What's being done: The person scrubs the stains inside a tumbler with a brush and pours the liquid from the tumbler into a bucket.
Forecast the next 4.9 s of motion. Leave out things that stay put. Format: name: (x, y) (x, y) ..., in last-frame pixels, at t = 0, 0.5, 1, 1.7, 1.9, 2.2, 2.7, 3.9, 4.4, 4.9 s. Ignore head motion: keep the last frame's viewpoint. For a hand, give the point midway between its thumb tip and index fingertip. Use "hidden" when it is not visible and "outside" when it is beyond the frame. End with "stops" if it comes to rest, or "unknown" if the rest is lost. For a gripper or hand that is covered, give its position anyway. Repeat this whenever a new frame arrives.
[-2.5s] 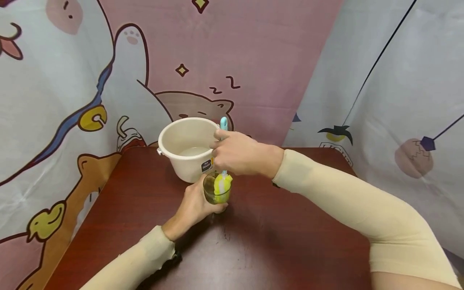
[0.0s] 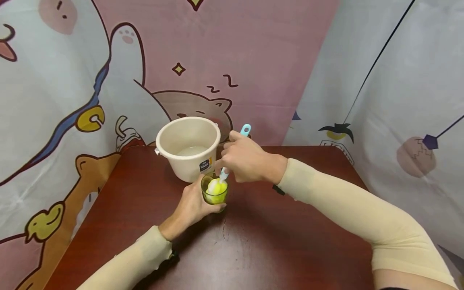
yellow sponge brush with blue handle: (228, 165) (220, 162) (224, 164) (237, 163) (241, 161) (247, 159) (253, 161) (266, 172) (277, 174) (284, 178)
right hand: (232, 171) (222, 166) (225, 168) (241, 164) (245, 161) (251, 158) (258, 160) (273, 178) (284, 179) (294, 182)

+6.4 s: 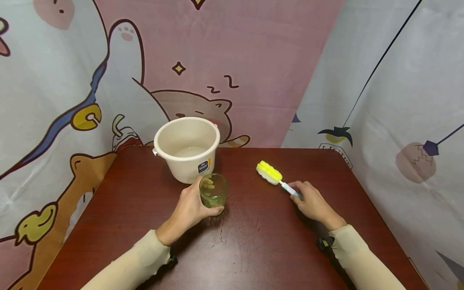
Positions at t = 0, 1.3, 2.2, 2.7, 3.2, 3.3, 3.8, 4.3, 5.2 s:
green translucent tumbler: (214, 194) (214, 195) (214, 195) (214, 194) (214, 195) (214, 194) (214, 195) (214, 194) (193, 161)
yellow sponge brush with blue handle: (285, 185) (285, 185) (263, 169) hidden hidden hidden hidden hidden hidden
left hand: (222, 195) (222, 195) (222, 194) (222, 194) (222, 194) (223, 195) (222, 195) (222, 193) (202, 156)
right hand: (294, 192) (294, 189) (259, 163) (229, 144) (208, 131) (207, 129) unknown

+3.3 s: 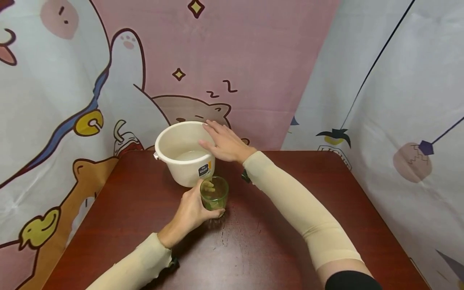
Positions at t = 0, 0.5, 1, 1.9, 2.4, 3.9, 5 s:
green translucent tumbler: (215, 197) (215, 197) (214, 196) (193, 164) (185, 148) (170, 132) (170, 134)
left hand: (223, 197) (222, 198) (222, 195) (202, 159) (192, 145) (175, 133) (176, 134)

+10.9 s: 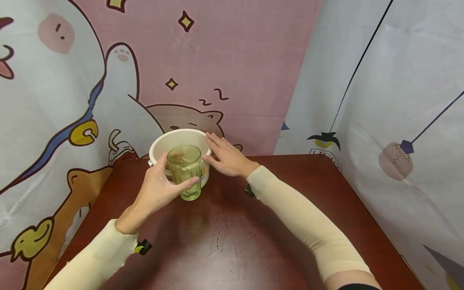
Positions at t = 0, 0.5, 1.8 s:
green translucent tumbler: (186, 172) (197, 185) (205, 201)
left hand: (194, 166) (204, 181) (213, 199)
right hand: (209, 146) (217, 155) (248, 178)

